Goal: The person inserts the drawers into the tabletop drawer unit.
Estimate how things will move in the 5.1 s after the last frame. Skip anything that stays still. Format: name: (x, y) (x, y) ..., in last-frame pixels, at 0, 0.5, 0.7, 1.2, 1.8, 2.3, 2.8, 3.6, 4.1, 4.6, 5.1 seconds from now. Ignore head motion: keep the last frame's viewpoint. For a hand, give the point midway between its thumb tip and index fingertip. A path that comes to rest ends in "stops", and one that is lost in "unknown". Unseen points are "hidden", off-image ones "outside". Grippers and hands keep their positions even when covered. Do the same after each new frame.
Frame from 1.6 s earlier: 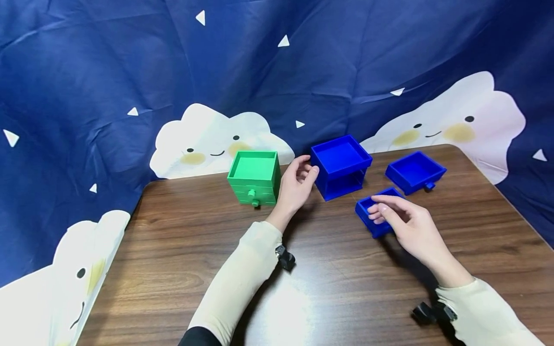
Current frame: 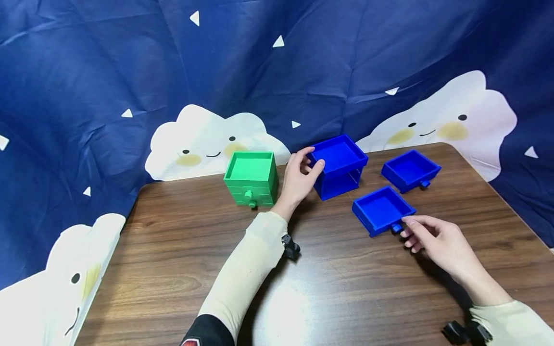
blue plastic drawer with knob: (383, 210) (383, 210) (383, 210) (383, 210) (382, 210) (375, 207) (364, 205) (353, 199) (350, 198) (348, 196) (346, 193)
right hand: (411, 220) (406, 226) (403, 227) (397, 229) (398, 227) (392, 224) (379, 221) (368, 215) (364, 213) (361, 211) (358, 207)

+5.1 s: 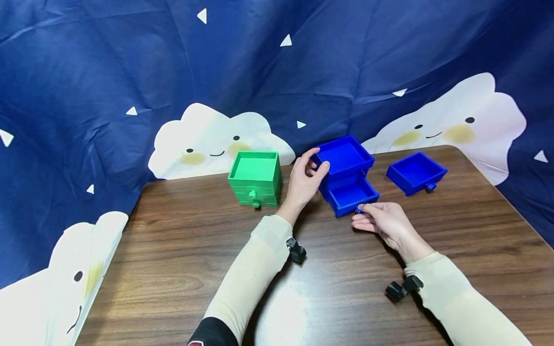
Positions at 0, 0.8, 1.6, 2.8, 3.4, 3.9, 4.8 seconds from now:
right hand: (363, 208) (357, 200) (353, 194) (374, 196) (403, 191) (425, 187) (442, 182)

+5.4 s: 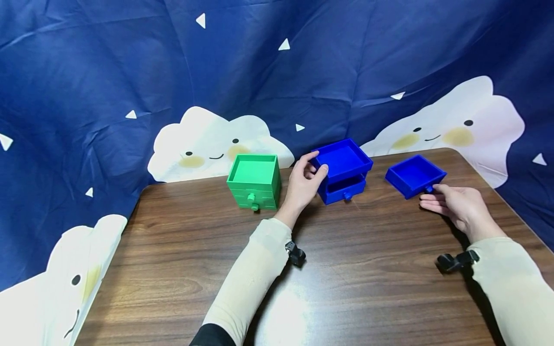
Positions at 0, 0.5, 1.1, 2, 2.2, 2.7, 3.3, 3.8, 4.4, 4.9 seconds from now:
blue plastic drawer with knob: (415, 176) (415, 175) (416, 177) (418, 181) (418, 181) (415, 184) (410, 187) (404, 189) (393, 192) (380, 195)
right hand: (435, 186) (432, 187) (429, 187) (431, 194) (430, 195) (427, 199) (422, 203) (418, 206) (406, 209) (396, 211)

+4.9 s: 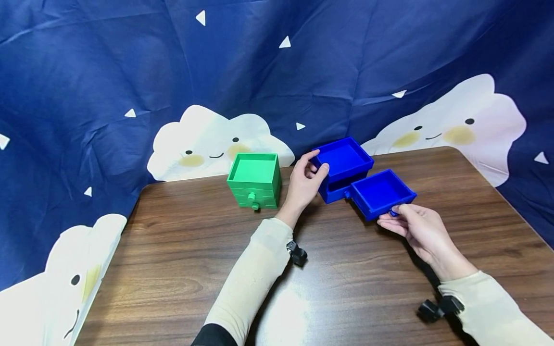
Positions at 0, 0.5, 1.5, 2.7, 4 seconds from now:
blue plastic drawer with knob: (382, 194) (374, 194) (363, 193) (359, 190) hidden
right hand: (397, 210) (389, 209) (377, 208) (372, 204) unknown

